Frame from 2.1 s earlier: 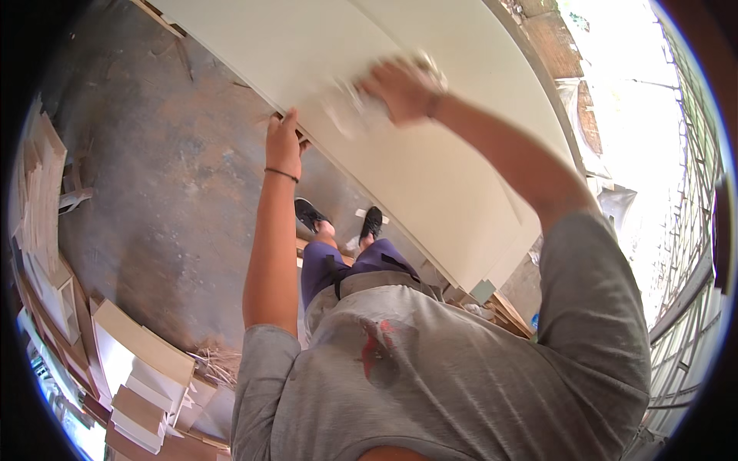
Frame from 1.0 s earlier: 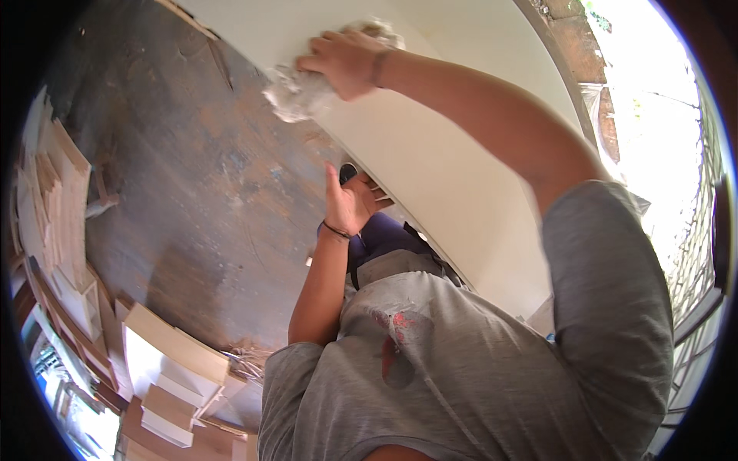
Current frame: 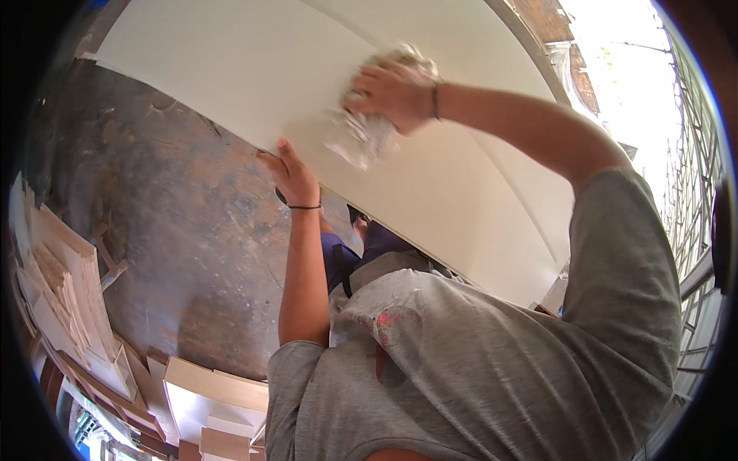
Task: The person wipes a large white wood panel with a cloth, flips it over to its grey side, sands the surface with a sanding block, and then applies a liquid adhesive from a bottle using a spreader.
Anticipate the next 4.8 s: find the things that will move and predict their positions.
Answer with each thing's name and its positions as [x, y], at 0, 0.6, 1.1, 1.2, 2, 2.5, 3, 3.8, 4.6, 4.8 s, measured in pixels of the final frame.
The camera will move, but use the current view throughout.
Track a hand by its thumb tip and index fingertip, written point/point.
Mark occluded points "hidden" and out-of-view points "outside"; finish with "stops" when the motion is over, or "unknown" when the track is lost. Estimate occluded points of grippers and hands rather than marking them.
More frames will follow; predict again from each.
bunched off-white wiping cloth: [371, 115] [432, 207] [386, 174] [353, 151] [353, 116] [327, 68] [182, 2] [184, 30] [249, 25] [238, 25]
long narrow white panel: [357, 161] [329, 129] [293, 96] [285, 78] [284, 70] [283, 71] [278, 53] [229, 44] [273, 52] [251, 48]
left hand: [280, 139]/[277, 141] [203, 143]/[248, 122] [199, 151]/[255, 117] [209, 150]/[262, 120] [162, 58]/[174, 64] [177, 58]/[175, 71] [176, 68]/[182, 78] [113, 75]/[133, 62] [128, 40]/[121, 54] [125, 44]/[120, 60]
right hand: [392, 120]/[349, 108] [445, 218]/[418, 209] [406, 184]/[375, 177] [372, 155]/[339, 148] [369, 134]/[340, 109] [347, 87]/[309, 72] outside/[177, 0] [199, 32]/[176, 37] [265, 41]/[234, 34] [254, 35]/[225, 32]

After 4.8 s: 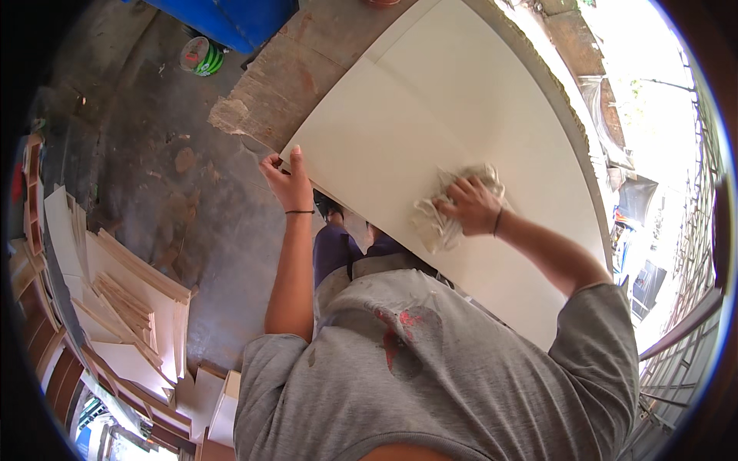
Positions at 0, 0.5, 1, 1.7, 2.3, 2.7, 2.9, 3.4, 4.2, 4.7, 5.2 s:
bunched off-white wiping cloth: [452, 207] [344, 102] [389, 166] [296, 94] [311, 45] stops
long narrow white panel: [479, 254] [462, 229] [469, 239] [428, 200] [469, 230] [482, 256] [486, 262] [488, 275] [496, 291] [434, 297] [415, 281]
left hand: [296, 148]/[278, 158] [299, 150]/[281, 158] [277, 155]/[287, 156] [300, 177]/[309, 174] [359, 205]/[361, 203] [341, 195]/[350, 192] [323, 186]/[336, 181] [280, 194]/[284, 186] [466, 243]/[460, 214] [436, 326]/[428, 310] [396, 335]/[391, 322]
right hand: [459, 218]/[437, 205] [365, 103]/[331, 96] [404, 178]/[374, 173] [314, 98]/[285, 90] [444, 157]/[465, 136] [430, 176]/[453, 161] [451, 207]/[473, 193] [514, 311]/[506, 311] [498, 317]/[488, 307] [486, 333]/[481, 310] [536, 305]/[526, 293]

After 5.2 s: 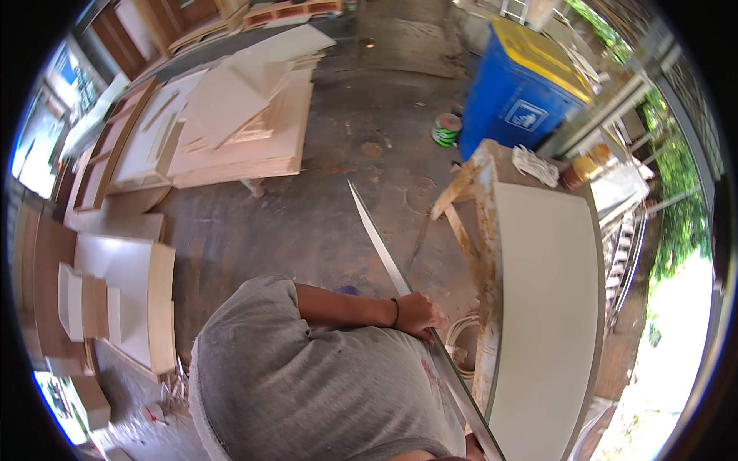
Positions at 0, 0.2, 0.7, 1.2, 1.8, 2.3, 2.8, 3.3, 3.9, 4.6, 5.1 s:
long narrow white panel: [438, 346] [411, 332] [314, 300] [226, 251] [142, 291] [128, 310] [143, 313] [145, 307] [144, 318] stops
left hand: [429, 342]/[438, 326] [389, 330]/[388, 314] [274, 299]/[266, 290] [197, 284]/[189, 291] [142, 333]/[148, 346] [127, 354]/[134, 367] [134, 346]/[139, 359] [137, 336]/[142, 346] [154, 333]/[163, 338] [227, 302]/[233, 291] [274, 343]/[280, 333]
right hand: outside/[479, 448] [508, 444]/[500, 431] [499, 289]/[486, 262] [318, 145]/[315, 142] [152, 204]/[154, 211] [136, 249]/[139, 258] [154, 274]/[157, 279] [152, 281]/[161, 284] [168, 283]/[174, 285] [176, 324]/[178, 323] [232, 392]/[236, 391]

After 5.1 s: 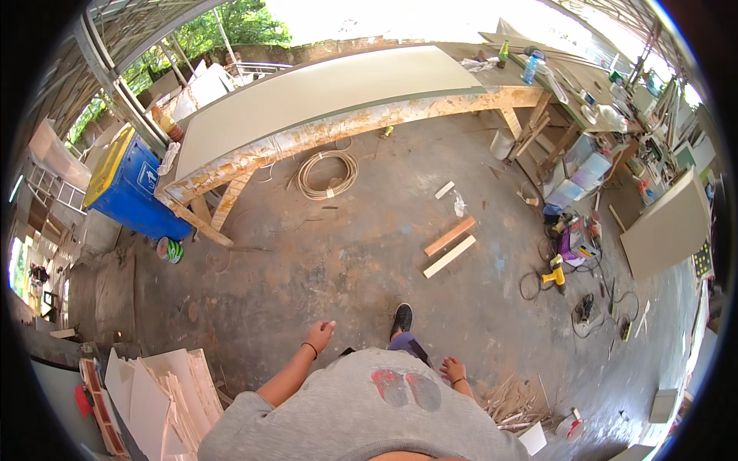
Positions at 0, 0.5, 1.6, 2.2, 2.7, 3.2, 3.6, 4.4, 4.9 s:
wide white sheet with grey back: [317, 92] [317, 92] hidden [301, 91] [294, 102] [293, 100] [292, 96] [278, 82] [291, 48]
left hand: [334, 324]/[329, 324] [281, 234]/[268, 233] unknown
right hand: [445, 359]/[446, 357] [417, 202]/[424, 198] [363, 74]/[365, 71] [337, 71]/[341, 63] [342, 81]/[344, 71] [373, 126]/[370, 110] [369, 126]/[365, 112] [388, 71]/[376, 67] [372, 26]/[373, 27]

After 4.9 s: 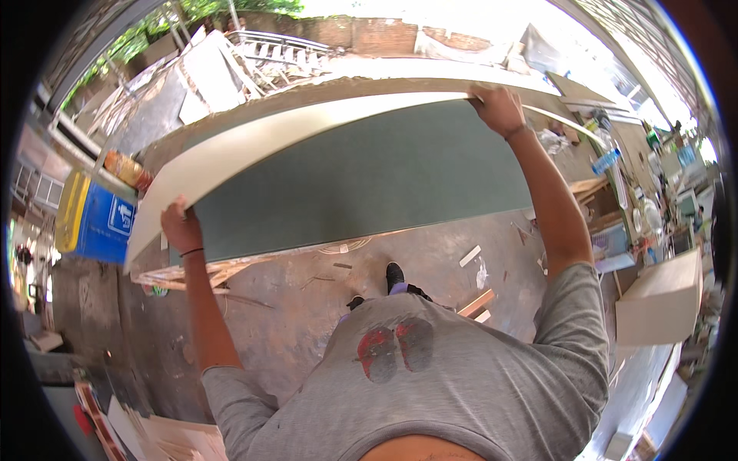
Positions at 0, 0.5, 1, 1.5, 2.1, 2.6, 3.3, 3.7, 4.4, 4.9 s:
wide white sheet with grey back: [323, 115] [337, 109] [375, 160] [398, 143] [361, 131] [310, 195] [534, 158] [573, 135] [580, 129] [553, 142]
left hand: [188, 203]/[183, 198] [129, 103]/[116, 102] [162, 115]/[155, 104] [192, 115]/[184, 110] [236, 270]/[222, 297] [232, 264]/[214, 286] [252, 288]/[255, 298] [292, 277]/[289, 292] [292, 279]/[291, 296] [338, 262]/[338, 265]
right hand: [475, 97]/[473, 96] [512, 37]/[513, 24] [496, 65]/[494, 42] [420, 82]/[421, 70] [526, 220]/[540, 229] [518, 220]/[516, 226] [546, 196]/[557, 196] [540, 175]/[546, 178] stops

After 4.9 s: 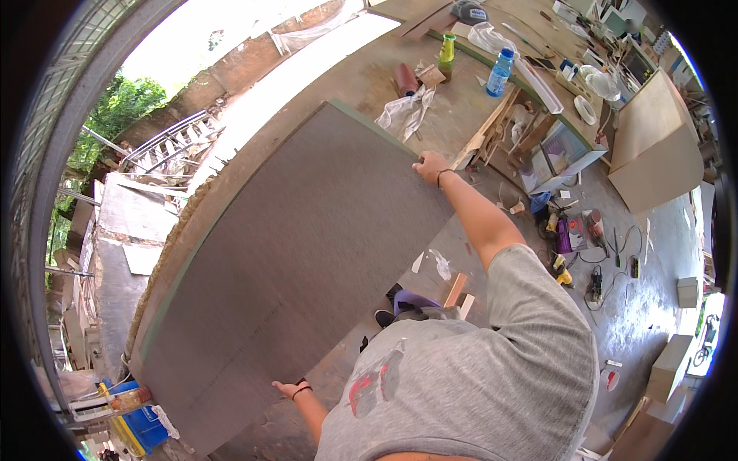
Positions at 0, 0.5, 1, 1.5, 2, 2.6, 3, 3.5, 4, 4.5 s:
wide white sheet with grey back: [288, 271] [355, 143] [437, 84] [464, 127] [494, 58] [494, 58] [494, 58] [494, 58] [494, 58] [391, 160]
small stained white rag: [406, 113] [401, 109] [461, 97] [461, 108] stops
reddish-brown sandpaper piece: hidden hidden hidden hidden hidden hidden hidden hidden [571, 41] outside
left hand: [270, 381]/[278, 374] [338, 328]/[348, 320] [380, 279]/[384, 277] [380, 260]/[386, 264] [428, 235]/[432, 246] [482, 258]/[476, 277] [485, 260]/[485, 282] [487, 254]/[480, 271] [463, 266]/[466, 277] [413, 221]/[412, 229]
right hand: [415, 167]/[420, 159] [401, 134]/[397, 130] [468, 94]/[471, 88] [525, 104]/[525, 95] [576, 55]/[574, 54] [565, 63]/[567, 61] [561, 58]/[562, 56] [566, 59]/[567, 56] [562, 46]/[564, 43] outside

